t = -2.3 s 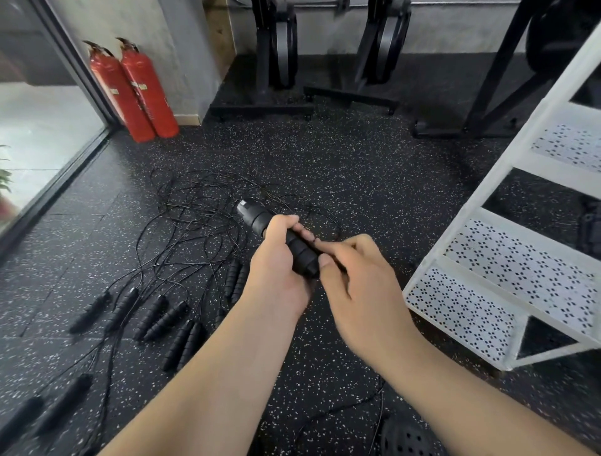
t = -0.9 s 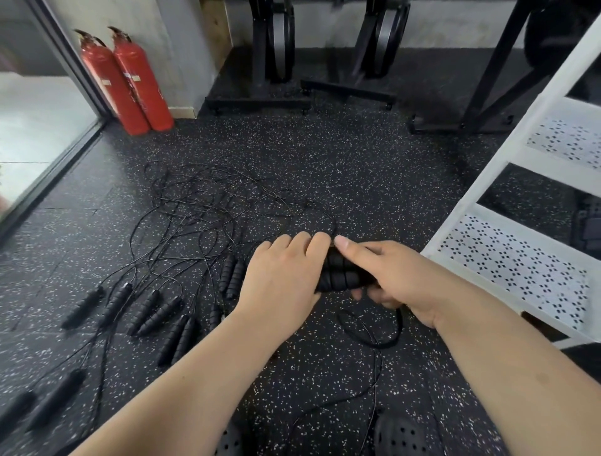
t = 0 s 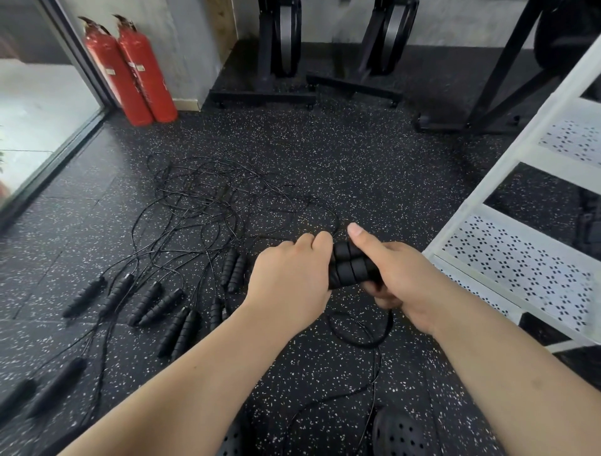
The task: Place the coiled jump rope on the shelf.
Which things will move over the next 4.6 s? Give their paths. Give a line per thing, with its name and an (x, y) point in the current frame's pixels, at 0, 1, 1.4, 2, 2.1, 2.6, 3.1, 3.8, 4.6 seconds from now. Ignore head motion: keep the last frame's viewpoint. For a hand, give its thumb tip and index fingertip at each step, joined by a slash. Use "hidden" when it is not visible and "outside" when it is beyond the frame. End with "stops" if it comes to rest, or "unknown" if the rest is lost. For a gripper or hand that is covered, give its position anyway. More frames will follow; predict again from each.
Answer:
black jump rope with foam handles: (334, 266) (336, 296) (337, 273) (304, 247) (298, 249) (344, 282) (355, 277) (370, 281) (310, 250)
left hand: (327, 276)/(320, 248) (324, 301)/(329, 269) (313, 278)/(326, 250) (298, 255)/(285, 229) (290, 259)/(277, 233) (329, 283)/(332, 252) (329, 285)/(338, 250) (334, 300)/(349, 251) (282, 271)/(286, 236)
right hand: (351, 222)/(351, 265) (353, 265)/(352, 259) (352, 248)/(355, 261) (319, 279)/(309, 310) (311, 294)/(321, 317) (358, 264)/(355, 260) (364, 247)/(356, 262) (367, 242)/(376, 271) (330, 299)/(329, 308)

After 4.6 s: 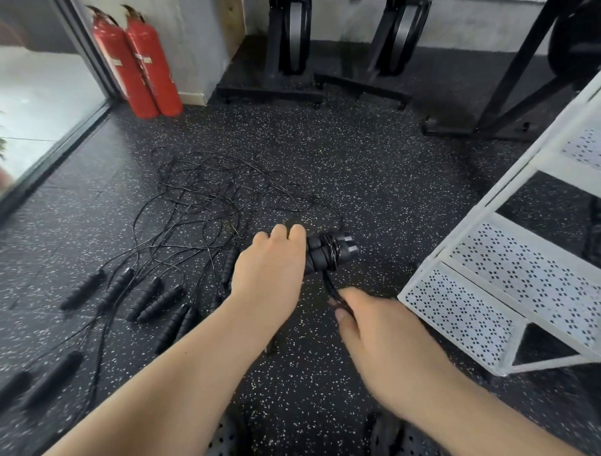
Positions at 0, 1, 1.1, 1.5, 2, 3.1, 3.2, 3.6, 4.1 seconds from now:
black jump rope with foam handles: (316, 254) (385, 283) (378, 272) (332, 257) (360, 314) (329, 255) (324, 258) (367, 289) (368, 254)
left hand: (286, 273)/(293, 238) (337, 282)/(372, 251) (342, 285)/(369, 244) (316, 271)/(315, 252) (323, 309)/(347, 294) (307, 269)/(307, 237) (295, 269)/(300, 243) (324, 302)/(346, 273) (353, 272)/(351, 231)
right hand: (337, 306)/(335, 315) (402, 246)/(401, 260) (389, 249)/(390, 260) (343, 287)/(332, 308) (370, 271)/(375, 276) (332, 282)/(324, 315) (328, 291)/(337, 318) (373, 267)/(378, 261) (373, 253)/(368, 261)

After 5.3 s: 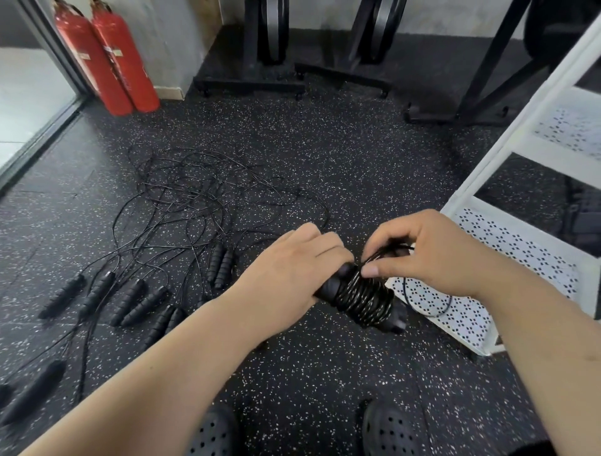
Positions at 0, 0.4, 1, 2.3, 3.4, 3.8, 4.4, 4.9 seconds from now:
black jump rope with foam handles: (355, 293) (367, 273) (329, 273) (312, 262) (327, 282) (328, 284) (310, 251) (305, 233)
left hand: (315, 293)/(346, 261) (337, 287)/(347, 238) (296, 276)/(314, 253) (325, 211)/(311, 223) (317, 200)/(344, 237) (306, 194)/(353, 232) (283, 193)/(329, 209) (300, 189)/(314, 199)
right hand: (365, 275)/(365, 265) (366, 256)/(360, 261) (319, 301)/(327, 307) (303, 258)/(333, 238) (325, 255)/(342, 243) (299, 243)/(322, 227) (335, 205)/(338, 185) (329, 205)/(328, 183)

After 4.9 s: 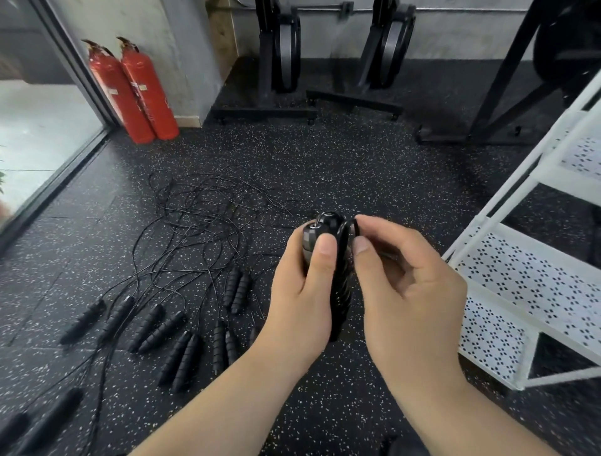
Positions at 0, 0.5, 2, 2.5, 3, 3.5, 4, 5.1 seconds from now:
black jump rope with foam handles: (336, 273) (329, 260) (335, 259) (339, 257) (342, 263) (346, 289) (339, 292) (336, 296)
left hand: (332, 230)/(342, 236) (358, 248)/(342, 225) (348, 248)/(341, 225) (366, 248)/(351, 224) (364, 260)/(348, 234) (335, 235)/(361, 258) (344, 249)/(355, 257) (354, 260)/(353, 276)
right hand: (360, 245)/(359, 223) (355, 251)/(351, 238) (350, 248)/(350, 231) (357, 246)/(358, 232) (356, 248)/(353, 234) (361, 256)/(361, 238) (375, 252)/(365, 242) (364, 272)/(364, 256)

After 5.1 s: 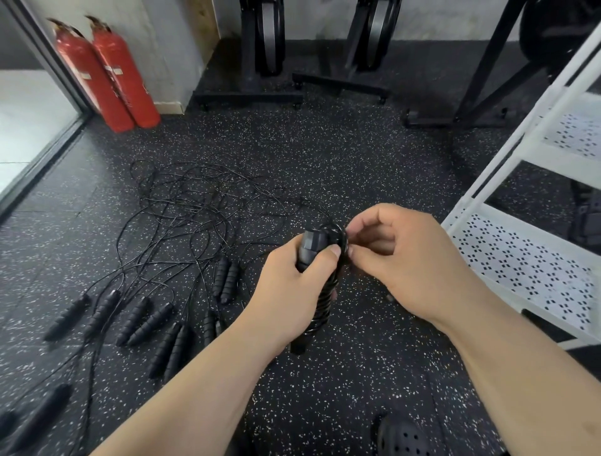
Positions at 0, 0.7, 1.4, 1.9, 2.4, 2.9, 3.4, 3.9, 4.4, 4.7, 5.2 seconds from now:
black jump rope with foam handles: (319, 280) (303, 271) (312, 241) (305, 257) (301, 251) (354, 262) outside hidden hidden hidden outside
left hand: (337, 243)/(336, 260) (305, 205)/(309, 252) (278, 200)/(304, 221) (292, 200)/(288, 224) (291, 202)/(279, 211) (325, 201)/(329, 203) (521, 243)/(505, 178) unknown
right hand: (347, 254)/(346, 238) (329, 266)/(320, 256) (315, 253)/(322, 232) (304, 282)/(321, 245) (302, 277)/(305, 256) (341, 270)/(336, 271) (571, 262)/(540, 237) unknown

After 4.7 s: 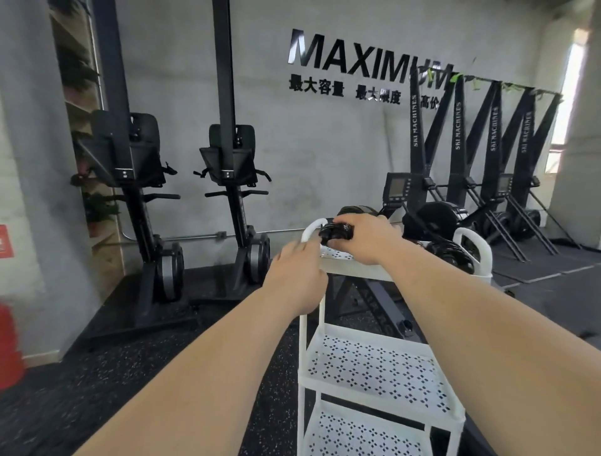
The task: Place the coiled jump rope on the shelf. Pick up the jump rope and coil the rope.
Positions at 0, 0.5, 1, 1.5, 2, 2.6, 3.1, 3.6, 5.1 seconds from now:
black jump rope with foam handles: (336, 232) (336, 242) (325, 242) (330, 277) hidden hidden hidden hidden hidden
left hand: (315, 269)/(319, 240) (321, 283)/(322, 251) (305, 287)/(303, 244) (191, 450)/(191, 372) outside outside outside outside outside
right hand: (328, 239)/(333, 223) (328, 250)/(342, 237) (332, 239)/(333, 241) (195, 377)/(223, 398) outside outside outside outside outside

